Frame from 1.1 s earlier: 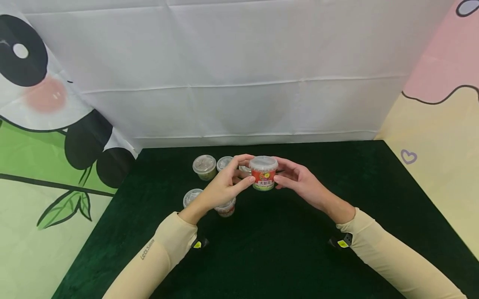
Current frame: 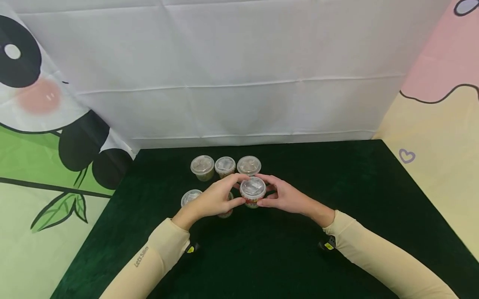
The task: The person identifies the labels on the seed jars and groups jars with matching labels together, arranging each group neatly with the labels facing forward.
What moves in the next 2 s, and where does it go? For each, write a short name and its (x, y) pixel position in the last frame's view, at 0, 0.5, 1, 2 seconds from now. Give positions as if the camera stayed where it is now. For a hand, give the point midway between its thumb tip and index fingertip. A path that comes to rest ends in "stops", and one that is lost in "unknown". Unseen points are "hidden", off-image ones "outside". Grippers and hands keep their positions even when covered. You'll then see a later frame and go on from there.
clear seed jar with red label: (253, 191) (250, 197) stops
left hand: (241, 188) (239, 194) (238, 195) (238, 197)
right hand: (251, 188) (247, 193) (248, 195) (245, 196)

